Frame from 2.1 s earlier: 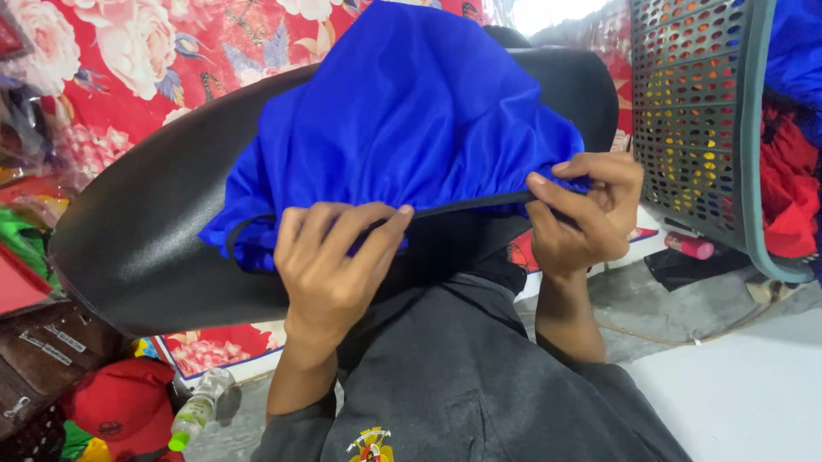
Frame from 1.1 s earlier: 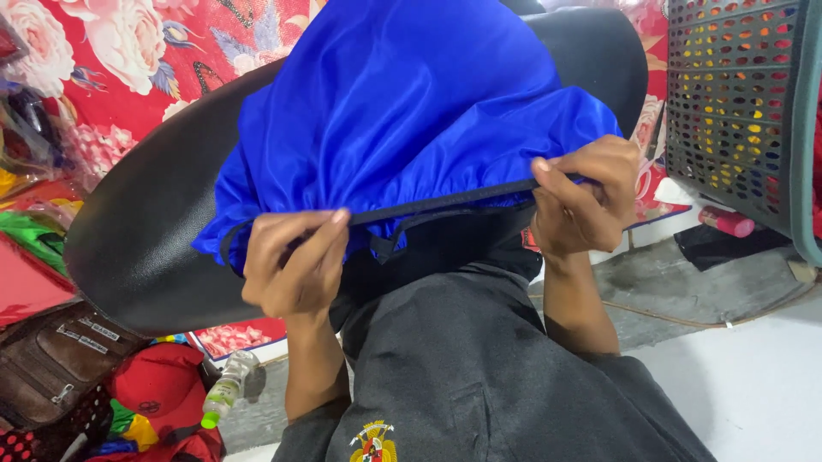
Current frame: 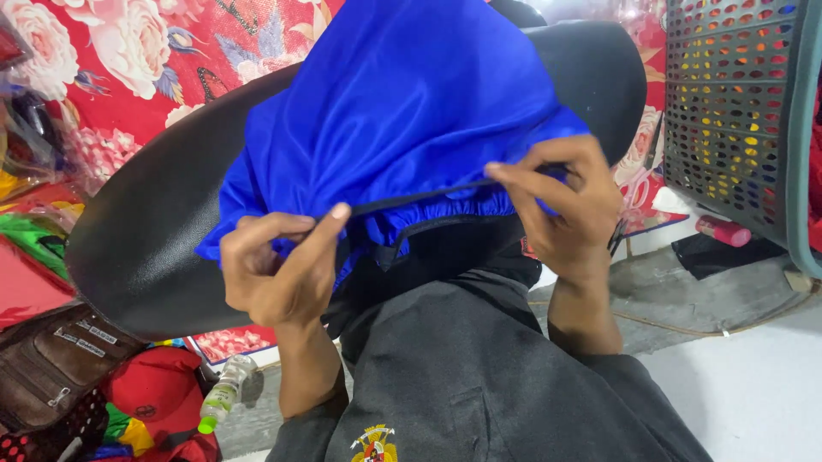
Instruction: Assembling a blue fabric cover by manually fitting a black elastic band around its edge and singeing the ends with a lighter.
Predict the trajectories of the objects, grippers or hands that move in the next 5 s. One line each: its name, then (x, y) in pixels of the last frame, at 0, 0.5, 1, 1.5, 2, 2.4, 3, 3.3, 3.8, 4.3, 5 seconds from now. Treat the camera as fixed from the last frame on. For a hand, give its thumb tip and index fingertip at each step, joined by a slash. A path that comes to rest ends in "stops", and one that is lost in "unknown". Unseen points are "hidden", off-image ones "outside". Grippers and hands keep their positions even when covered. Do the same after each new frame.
left hand: (314, 206)/(345, 208) (437, 206)/(452, 204) (371, 185)/(383, 207) (356, 198)/(367, 211) (345, 188)/(348, 221) (391, 219)/(399, 210) (382, 219)/(378, 238) (472, 223)/(458, 227) (388, 170)/(399, 190) (329, 183)/(326, 201) (385, 208)/(385, 204)
right hand: (506, 160)/(491, 166) (514, 206)/(510, 215) (544, 167)/(536, 182) (555, 161)/(544, 175) (544, 165)/(531, 198) (531, 175)/(517, 184) (529, 203)/(530, 230) (542, 209)/(525, 229) (500, 181)/(499, 195) (606, 170)/(592, 186) (506, 227)/(505, 208)

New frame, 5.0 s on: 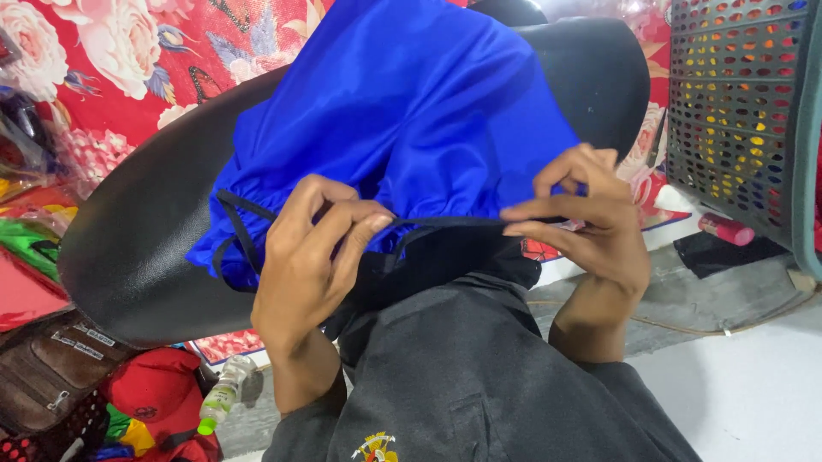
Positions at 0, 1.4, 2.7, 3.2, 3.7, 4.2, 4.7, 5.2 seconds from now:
blue fabric cover with black elastic edge: (398, 128) (412, 126) (363, 148) (361, 145) (362, 145) (368, 144) (383, 139) (368, 136)
left hand: (380, 214)/(381, 209) (430, 242)/(371, 248) (250, 224)/(253, 246) (320, 222)/(324, 219) (267, 195)/(283, 221) (332, 227)/(333, 236) (390, 247)/(317, 268) (320, 230)/(299, 242)
right hand: (506, 232)/(505, 212) (543, 221)/(535, 226) (532, 126)/(530, 149) (471, 188)/(468, 178) (512, 141)/(507, 178) (487, 164)/(482, 172) (528, 176)/(522, 203) (493, 175)/(490, 186)

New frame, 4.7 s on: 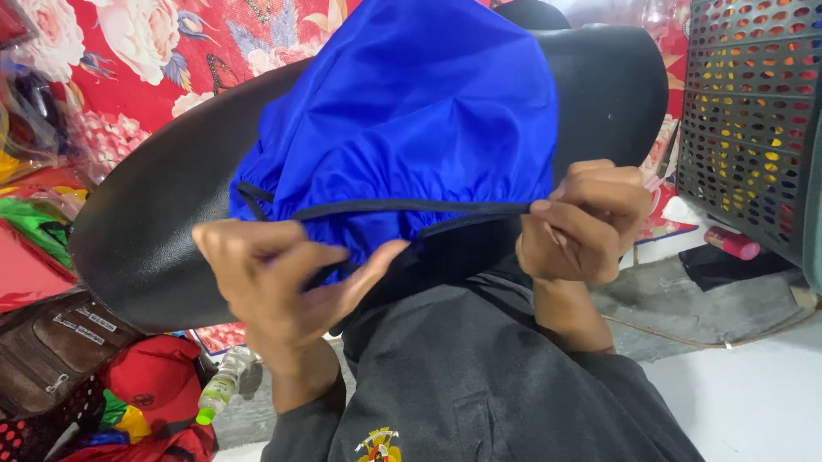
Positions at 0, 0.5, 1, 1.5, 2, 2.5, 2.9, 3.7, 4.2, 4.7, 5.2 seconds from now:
blue fabric cover with black elastic edge: (408, 135) (395, 130) (423, 153) (418, 147) (417, 142) (417, 141) (417, 141) (413, 140) (405, 125) (399, 122) (403, 142)
left hand: (408, 244)/(336, 261) (341, 223)/(323, 233) (317, 248)/(289, 276) (277, 230)/(277, 251) (367, 237)/(370, 230) (302, 183)/(322, 205) (298, 185)/(319, 201) (321, 229)/(325, 247) (461, 222)/(455, 219) (369, 158)/(368, 173) (323, 205)/(318, 223)
right hand: (551, 179)/(545, 205) (516, 176)/(513, 187) (559, 205)/(552, 211) (581, 160)/(572, 166) (494, 205)/(493, 194) (535, 129)/(530, 168) (545, 127)/(534, 172) (514, 187)/(511, 183) (515, 191)/(528, 207) (476, 227)/(497, 207) (519, 249)/(531, 231)

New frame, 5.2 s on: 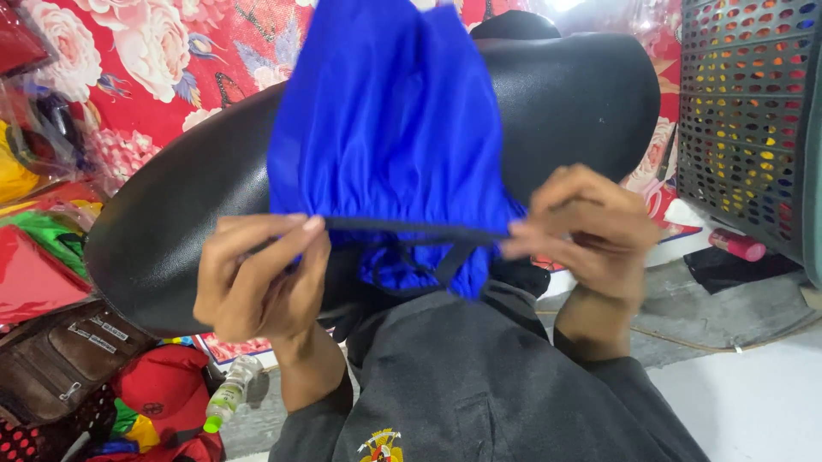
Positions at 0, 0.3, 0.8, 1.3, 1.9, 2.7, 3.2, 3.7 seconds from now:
blue fabric cover with black elastic edge: (392, 148) (438, 199) (444, 183) (442, 184) (444, 181) (442, 186) (381, 206) (223, 239)
left hand: (316, 209)/(311, 226) (354, 288)/(331, 286) (338, 229)/(341, 244) (307, 231)/(309, 253) (376, 227)/(380, 216) (318, 185)/(329, 209) (186, 267)/(181, 297) outside
right hand: (508, 249)/(519, 232) (578, 237)/(589, 237) (570, 192)/(568, 203) (587, 178)/(576, 186) (526, 208)/(522, 197) (576, 151)/(559, 181) (559, 177)/(547, 201) (750, 72)/(692, 77)

